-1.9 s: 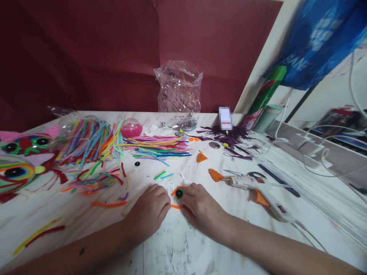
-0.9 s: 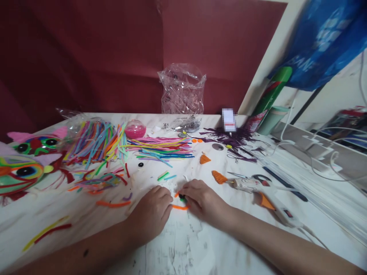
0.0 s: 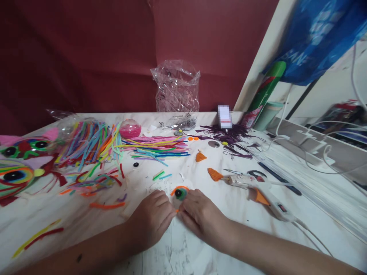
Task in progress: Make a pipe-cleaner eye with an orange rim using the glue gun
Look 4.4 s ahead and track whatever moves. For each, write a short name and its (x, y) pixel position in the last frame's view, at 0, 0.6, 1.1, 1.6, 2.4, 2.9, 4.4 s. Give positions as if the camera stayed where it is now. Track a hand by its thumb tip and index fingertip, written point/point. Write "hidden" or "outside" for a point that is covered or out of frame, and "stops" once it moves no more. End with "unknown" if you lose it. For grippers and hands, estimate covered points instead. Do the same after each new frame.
short orange pipe cleaner: (177, 212) (178, 201) (181, 200) (183, 201) stops
left hand: (172, 209)/(172, 221) (174, 220)/(180, 223) (172, 219)/(181, 213) (174, 219)/(182, 215) (173, 222)/(181, 218) stops
right hand: (180, 211)/(185, 221) (186, 202)/(190, 211) (185, 201)/(187, 208) (189, 201)/(191, 209) (197, 198)/(191, 203) (193, 198)/(188, 205) (194, 199)/(191, 207)

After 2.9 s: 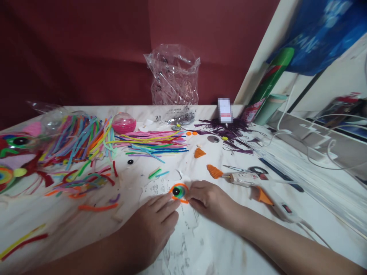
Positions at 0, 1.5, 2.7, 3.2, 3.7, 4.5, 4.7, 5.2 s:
right hand: (191, 197)/(186, 205) (192, 199)/(189, 207) (193, 197)/(187, 201) (188, 197)/(183, 203) (186, 196)/(181, 202) (188, 196)/(184, 202) (191, 198)/(186, 204) (193, 193)/(189, 196)

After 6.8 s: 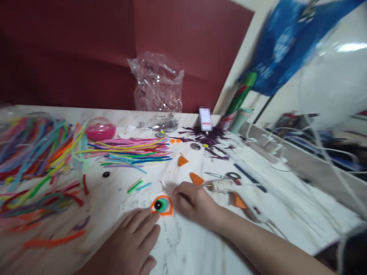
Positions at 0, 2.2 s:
white hot glue gun with orange trigger: (232, 189) (264, 159)
right hand: (181, 198)/(174, 201) (265, 166)/(262, 162)

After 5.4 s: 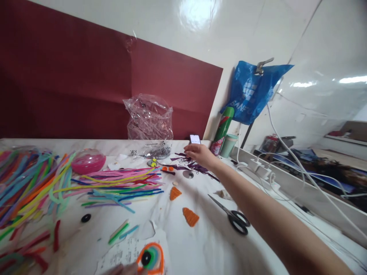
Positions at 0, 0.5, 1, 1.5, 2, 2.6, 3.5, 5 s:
green pipe-cleaner eye with black pupil and orange rim: hidden (151, 258) (150, 264) (154, 260) (154, 254) (155, 241) (145, 250) (114, 225)
short orange pipe cleaner: hidden (156, 272) outside (156, 274) (155, 265) (155, 251) (145, 262) (125, 216)
black-handled scissors: (231, 215) (232, 216) (233, 232) (198, 252) (200, 252) (197, 243) (181, 257) (149, 234)
white paper sheet with writing: (129, 256) (129, 256) (129, 256) (129, 256) outside outside outside (133, 240)
right hand: (186, 152)/(183, 151) (239, 224)/(234, 225) (245, 246)/(235, 230) (217, 270)/(199, 252) (218, 270)/(200, 253) (216, 258)/(198, 241) outside/(182, 271) (157, 260)/(151, 242)

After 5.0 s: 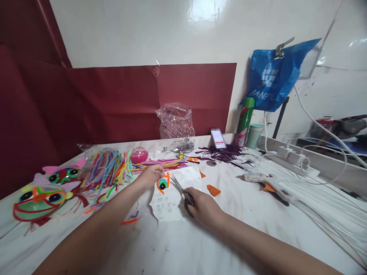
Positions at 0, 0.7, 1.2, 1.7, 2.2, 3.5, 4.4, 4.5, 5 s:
green pipe-cleaner eye with black pupil and orange rim: (163, 184) (170, 197) (168, 201) (168, 203) (155, 206) (183, 213) stops
short orange pipe cleaner: (168, 180) (173, 191) (172, 195) (172, 197) (162, 203) (188, 218) (196, 225) stops
black-handled scissors: (183, 193) (178, 195) (178, 198) (182, 197) (199, 188) stops
white paper sheet with writing: (174, 198) (169, 207) (170, 214) (173, 218) (170, 225) (192, 251) (186, 246) stops
left hand: (166, 175)/(164, 175) (170, 185)/(168, 181) (171, 191)/(168, 184) (171, 192)/(168, 183) (164, 199)/(166, 191) (174, 235)/(184, 222) (172, 231)/(178, 223) stops
right hand: (190, 206)/(185, 197) (182, 206)/(178, 197) (184, 210)/(179, 201) (191, 205)/(185, 197) (203, 193)/(202, 191) (194, 214)/(194, 220) (194, 214)/(189, 219) stops

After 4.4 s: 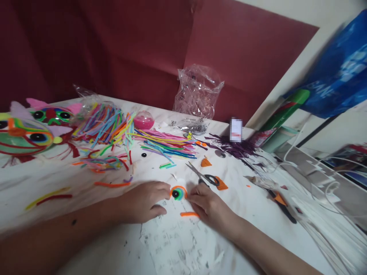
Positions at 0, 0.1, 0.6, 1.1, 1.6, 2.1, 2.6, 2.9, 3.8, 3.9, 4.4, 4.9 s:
white hot glue gun with orange trigger: (272, 187) (272, 187) (272, 187) (272, 187) (272, 187) (275, 187) (306, 184) (252, 202) (225, 216) (224, 217) (222, 215) (221, 215)
left hand: (164, 210)/(172, 204) (164, 210)/(172, 204) (163, 209)/(171, 201) (163, 209)/(171, 202) (161, 206)/(169, 198) (165, 201)/(172, 196) (176, 197)/(182, 197) (179, 201)/(191, 194) (179, 200)/(188, 199) stops
right hand: (191, 201)/(184, 203) (192, 200)/(185, 203) (192, 200)/(183, 201) (190, 204)/(182, 202) (230, 176)/(225, 176) (278, 194)/(288, 206) (288, 198)/(306, 214) (251, 221)/(246, 223) (225, 228)/(218, 226) (225, 229)/(217, 226) (222, 230)/(215, 223) (219, 230)/(213, 223)

